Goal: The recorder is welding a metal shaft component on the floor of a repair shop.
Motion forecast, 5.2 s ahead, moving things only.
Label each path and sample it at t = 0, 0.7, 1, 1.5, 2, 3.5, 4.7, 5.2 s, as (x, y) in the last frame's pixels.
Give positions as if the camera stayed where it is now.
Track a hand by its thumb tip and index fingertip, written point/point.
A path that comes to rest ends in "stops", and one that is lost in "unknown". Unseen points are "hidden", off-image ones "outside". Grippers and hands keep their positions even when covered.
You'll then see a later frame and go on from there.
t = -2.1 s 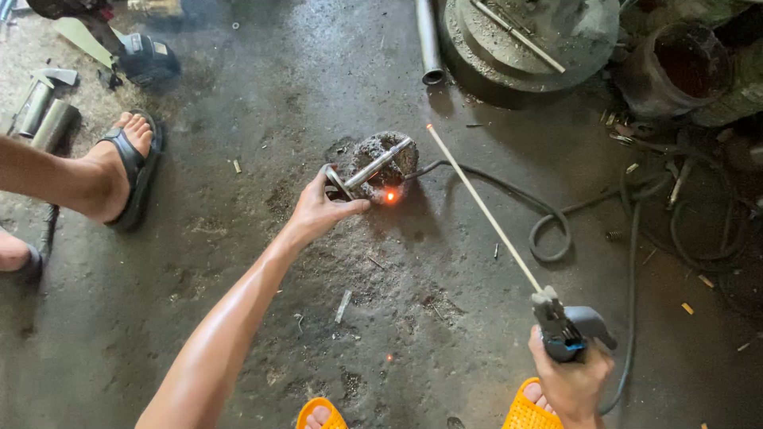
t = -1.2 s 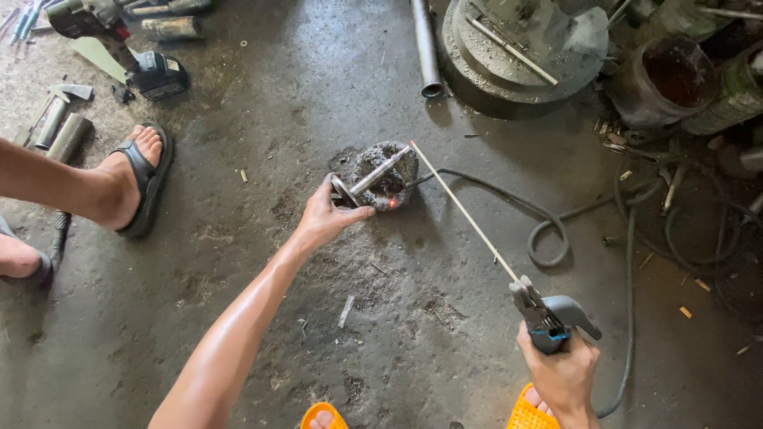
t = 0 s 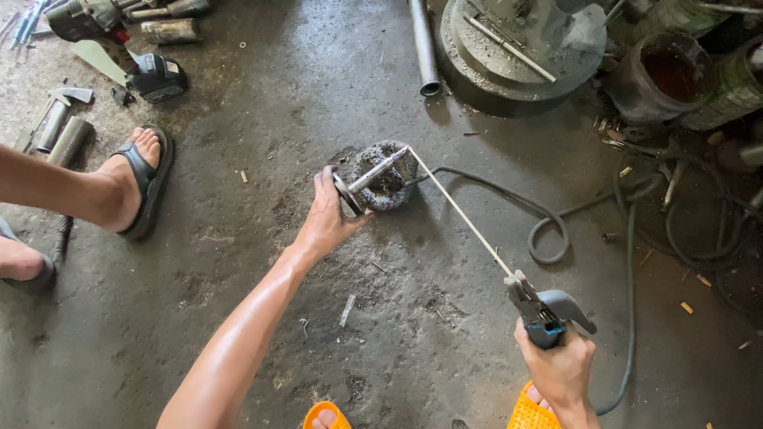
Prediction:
metal shaft with round flange: (370, 175) (372, 173) (370, 173) (371, 174) (372, 174) (399, 253) (363, 166) (366, 167)
blue electrode holder with welding rod: (538, 316) (543, 317) (545, 317) (540, 319) (540, 319) (600, 322) (540, 308) (523, 300)
left hand: (369, 218)/(330, 162) (369, 217)/(336, 164) (370, 216)/(329, 162) (370, 216)/(331, 162) (371, 216)/(331, 161) (363, 296)/(381, 230) (360, 204)/(331, 159) (369, 206)/(325, 156)
right hand: (525, 326)/(537, 325) (527, 326)/(541, 314) (529, 325)/(542, 325) (526, 330)/(536, 329) (525, 329)/(536, 326) (566, 325)/(577, 324) (525, 322)/(538, 318) (511, 316)/(523, 318)

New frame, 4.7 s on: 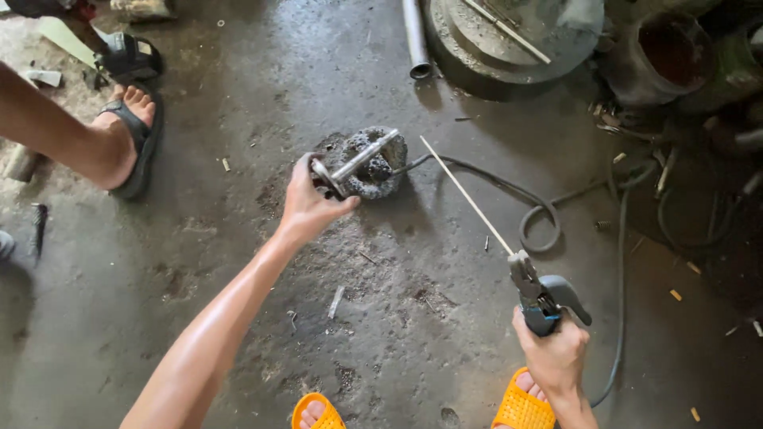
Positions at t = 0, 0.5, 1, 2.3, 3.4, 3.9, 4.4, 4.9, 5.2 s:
blue electrode holder with welding rod: (536, 302) (519, 294) (515, 290) (534, 300) stops
left hand: (353, 201)/(322, 155) (362, 203)/(316, 152) (361, 181)/(336, 159) (358, 201)/(322, 154) (361, 203)/(323, 152) (360, 205)/(321, 152) (370, 199)/(344, 140) (360, 205)/(320, 153) (361, 203)/(321, 152)
right hand: (522, 316)/(535, 312) (508, 310)/(519, 312) (499, 298)/(510, 295) (519, 309)/(530, 306) stops

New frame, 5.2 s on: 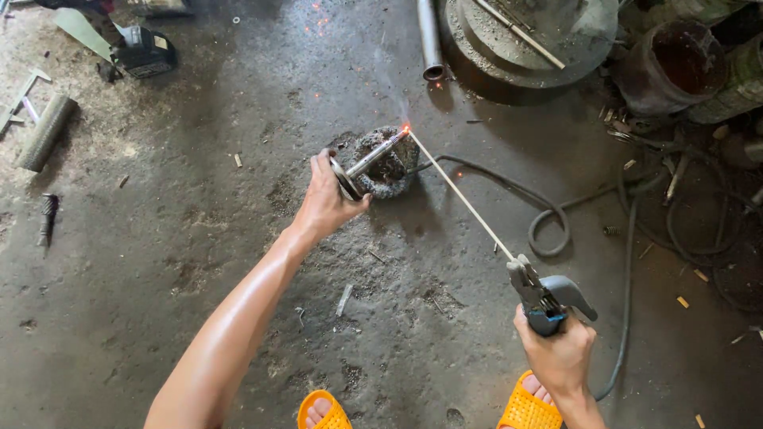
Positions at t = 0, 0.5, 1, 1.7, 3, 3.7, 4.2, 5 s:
left hand: (368, 200)/(328, 147) (371, 197)/(343, 154) (367, 199)/(331, 146) (369, 200)/(329, 143) (358, 197)/(353, 150) (370, 195)/(342, 173) (370, 201)/(363, 186) (369, 187)/(345, 181)

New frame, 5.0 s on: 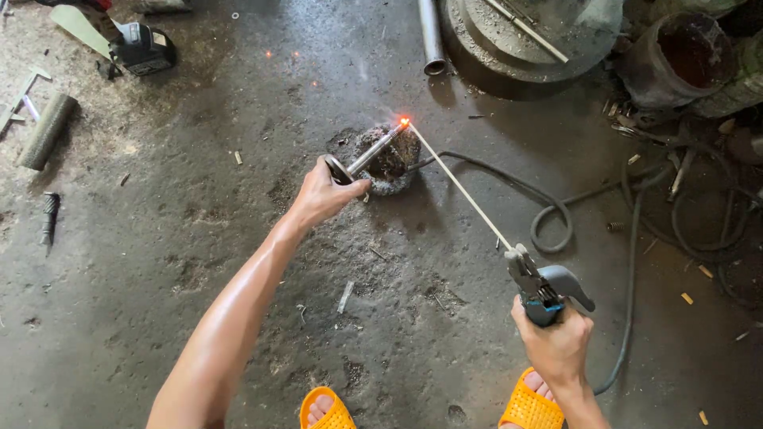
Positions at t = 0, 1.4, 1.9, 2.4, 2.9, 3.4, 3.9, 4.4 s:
left hand: (367, 183)/(342, 178) (365, 184)/(339, 175) (363, 183)/(339, 180) (356, 169)/(349, 178) (356, 168)/(355, 179) (354, 168)/(354, 180) (353, 170)/(350, 184) (347, 167)/(349, 184)
right hand: (522, 304)/(534, 301) (519, 304)/(530, 299) (522, 302)/(530, 300) (518, 299)/(532, 296) (520, 299)/(534, 300) (523, 299)/(532, 298) (520, 300)/(533, 293) (525, 299)/(543, 282)

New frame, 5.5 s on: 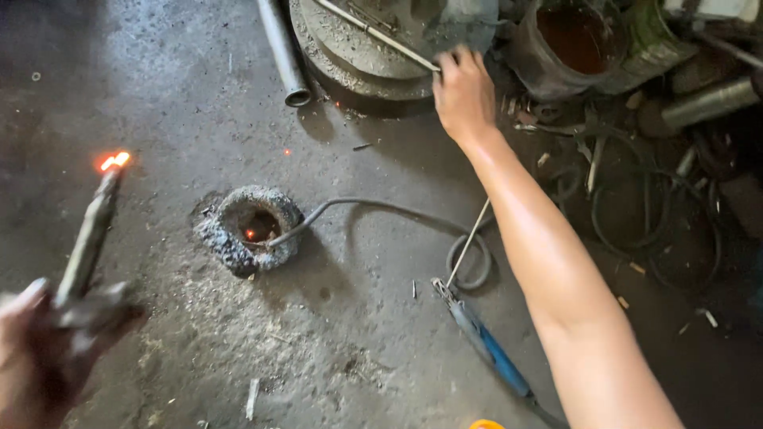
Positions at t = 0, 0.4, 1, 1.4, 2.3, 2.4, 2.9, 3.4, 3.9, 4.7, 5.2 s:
metal shaft with round flange: (86, 250) (141, 375) (246, 334) (247, 334) (249, 335) (250, 332) (249, 332) (251, 333) (244, 331) (248, 328) (207, 365)
thin metal chipping hammer: (376, 33) (397, 47) (329, 284) (283, 310) (262, 318) (259, 325) (244, 331) (224, 338) (218, 336) (181, 349) (176, 394)
left hand: (37, 291)/(96, 284) (122, 404)/(150, 391) (239, 350)/(252, 364) (252, 344)/(256, 361) (251, 342)/(255, 362) (252, 342)/(253, 364) (255, 343)/(250, 363) (258, 342)/(252, 361) (261, 344)/(245, 364) (271, 362)/(216, 347) (220, 406)/(183, 372)
right hand: (441, 76)/(439, 59) (418, 65)/(410, 49) (302, 298)/(298, 283) (265, 320)/(252, 314) (264, 319)/(251, 314) (265, 320)/(251, 319) (264, 321)/(252, 319) (262, 322)/(249, 320) (271, 318)/(257, 311) (267, 312)/(255, 306) (345, 315)/(312, 307)

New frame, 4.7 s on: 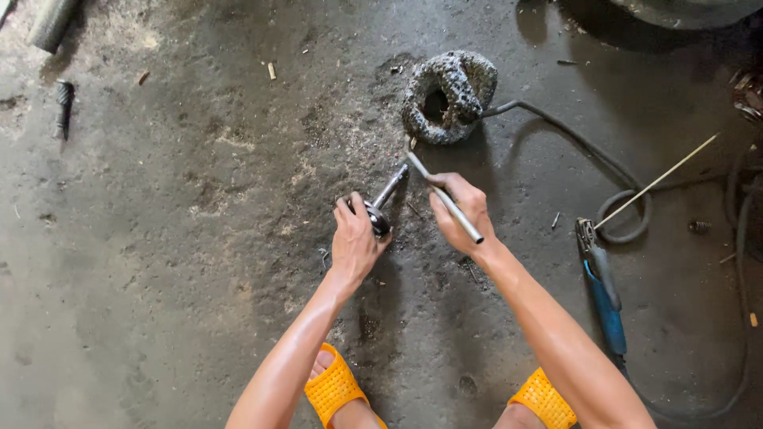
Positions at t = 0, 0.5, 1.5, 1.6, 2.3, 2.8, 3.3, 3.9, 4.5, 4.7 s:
metal shaft with round flange: (385, 194) (358, 208) (403, 214) (410, 214) (428, 200) (397, 108) (425, 112) (433, 106) (436, 95) (436, 95)
blue electrode holder with welding rod: (602, 286) (602, 286) (602, 286) (602, 286) (602, 286) (576, 304) (730, 313) (588, 311) (583, 316) (581, 313)
thin metal chipping hammer: (442, 195) (432, 274) stops
left hand: (389, 234)/(354, 195) (359, 248)/(333, 202) (385, 246)/(386, 213) (383, 244)/(392, 217) (415, 245)/(394, 201) (387, 147)/(363, 102) (412, 156)/(381, 89) (417, 134)/(400, 105) stops
right hand: (434, 193)/(427, 182) (482, 235)/(460, 211) (393, 246)/(392, 245) (396, 244)/(395, 240) (423, 229)/(423, 224) (565, 345)/(595, 333) (667, 346)/(708, 326) (566, 325)/(588, 321) (563, 333)/(584, 335) (562, 331)/(582, 335)

